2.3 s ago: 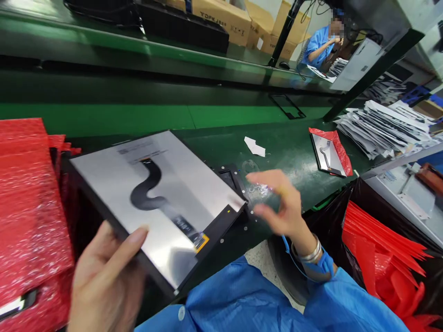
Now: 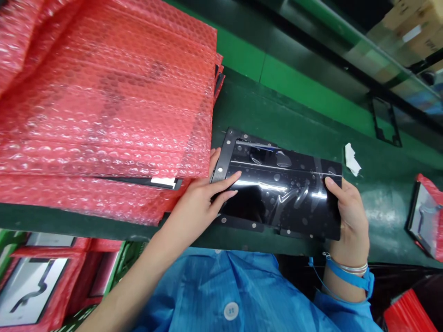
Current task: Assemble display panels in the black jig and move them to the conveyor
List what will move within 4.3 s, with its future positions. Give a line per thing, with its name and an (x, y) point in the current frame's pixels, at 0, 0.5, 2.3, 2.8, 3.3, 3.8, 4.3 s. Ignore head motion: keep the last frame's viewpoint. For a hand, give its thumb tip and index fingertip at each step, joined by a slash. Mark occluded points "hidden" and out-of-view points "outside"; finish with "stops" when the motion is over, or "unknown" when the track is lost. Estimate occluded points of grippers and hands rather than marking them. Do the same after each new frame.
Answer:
display panel with black glass front: (284, 187) (296, 186) (321, 182) (299, 151) hidden outside outside
thin black plastic frame: (385, 120) (385, 120) (385, 120) (385, 120) (385, 120) (385, 120) (312, 91)
left hand: (236, 190)/(243, 176) (240, 191)/(253, 172) (258, 126)/(242, 122) (246, 113)/(230, 127) (271, 102)/(268, 119) (244, 122)/(267, 129) (275, 154)/(271, 132)
right hand: (324, 178)/(319, 178) (326, 168)/(333, 186) (386, 148)/(360, 172) (379, 173)/(348, 164) (381, 103)/(355, 111) (307, 76)/(306, 80) (328, 94)/(333, 87)

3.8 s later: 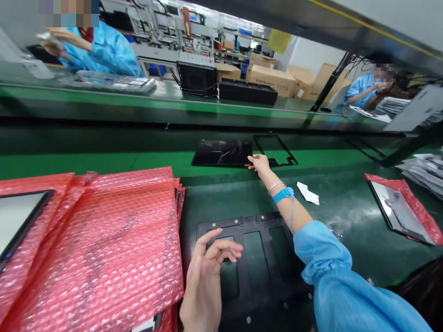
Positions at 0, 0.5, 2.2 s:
display panel with black glass front: (223, 153) (209, 162) (209, 162)
thin black plastic frame: (275, 150) (264, 147) (258, 261)
red bubble wrap sheet: (107, 249) (107, 249) outside
left hand: (197, 254)/(221, 235) (224, 264)/(222, 240) outside
right hand: (248, 156)/(250, 157) (267, 161)/(268, 154) (288, 273)/(276, 271)

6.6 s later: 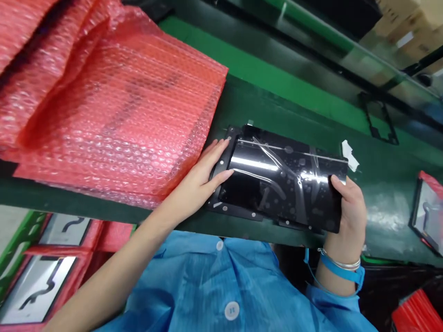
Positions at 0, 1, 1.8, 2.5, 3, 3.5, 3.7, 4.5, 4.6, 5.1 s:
display panel with black glass front: (285, 180) (278, 182) (277, 180) (269, 177) (257, 174) (266, 175) (275, 176) (277, 150) (272, 122) (239, 44)
left hand: (234, 170)/(229, 140) (229, 176)/(240, 155) (232, 176)/(244, 165) (251, 184)/(257, 165) (309, 219)/(312, 205) (297, 152)/(290, 135) (301, 143)/(302, 125) (221, 99)/(229, 113) (222, 127)/(232, 123) (230, 188)/(236, 158)
right hand: (329, 176)/(328, 174) (319, 177)/(319, 176) (318, 173)/(318, 171) (318, 161)/(323, 175) (303, 158)/(315, 163) (318, 150)/(322, 155) (337, 144)/(330, 164) (368, 164)/(347, 168) (375, 131)/(350, 143) (269, 49)/(266, 57)

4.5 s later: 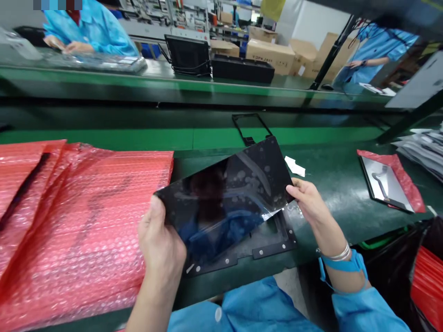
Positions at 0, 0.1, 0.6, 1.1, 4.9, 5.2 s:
display panel with black glass front: (225, 201) (213, 183) (179, 130) (110, 140) stops
thin black plastic frame: (252, 128) (252, 128) (252, 128) (221, 123) (239, 220) (239, 220)
left hand: (157, 200)/(172, 199) (166, 214)/(181, 200) (204, 247)/(195, 223) (204, 249)/(198, 224) unknown
right hand: (283, 187)/(282, 190) (271, 167)/(272, 173) (202, 129)/(204, 132) (226, 144)/(232, 141) (307, 199)/(306, 197) (305, 207)/(300, 197)

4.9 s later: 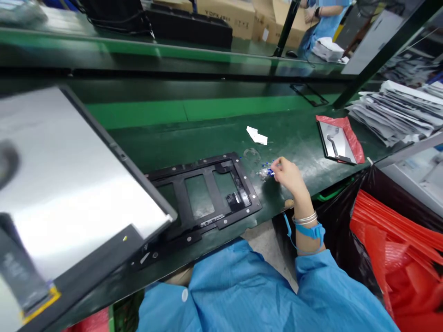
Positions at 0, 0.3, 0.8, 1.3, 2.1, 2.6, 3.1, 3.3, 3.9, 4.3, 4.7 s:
display panel with black glass front: hidden (130, 203) (201, 138) (187, 202) (183, 207) (185, 207) (184, 207) (183, 207) (183, 206) (190, 207) (194, 201)
right hand: (263, 165)/(263, 165) (256, 172)/(253, 163) (252, 158)/(241, 147) (230, 171)/(233, 168) (227, 174)/(231, 171) (225, 175)/(230, 174) (222, 176)/(228, 173) (221, 177)/(225, 174) (230, 164)/(244, 173) (224, 164)/(239, 162) (226, 155)/(239, 160)

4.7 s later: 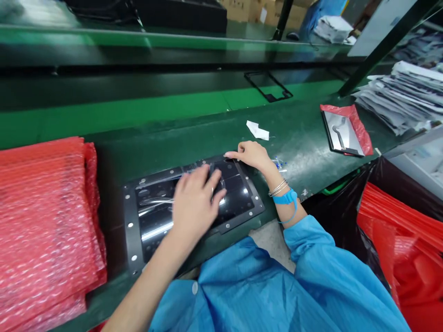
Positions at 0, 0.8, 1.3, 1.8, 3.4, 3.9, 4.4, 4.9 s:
display panel with black glass front: (194, 205) (186, 203) (155, 176) (172, 140) (56, 108) stops
thin black plastic frame: (268, 86) (268, 86) (268, 86) (268, 86) (186, 90) (200, 207) (201, 209) (204, 209)
red bubble wrap sheet: (42, 231) (42, 231) (42, 231) (42, 231) (42, 231) (19, 241) outside hidden
left hand: (225, 192)/(224, 176) (121, 179)/(123, 188) (66, 181)/(81, 203) (152, 185)/(154, 186) (62, 211)/(58, 189) (7, 241)/(25, 235) unknown
right hand: (225, 154)/(239, 157) (222, 147)/(244, 158) (219, 167)/(221, 167) (231, 144)/(235, 146) (214, 114)/(209, 100) (242, 217)/(225, 217) (234, 184)/(227, 183) (238, 164)/(234, 165)

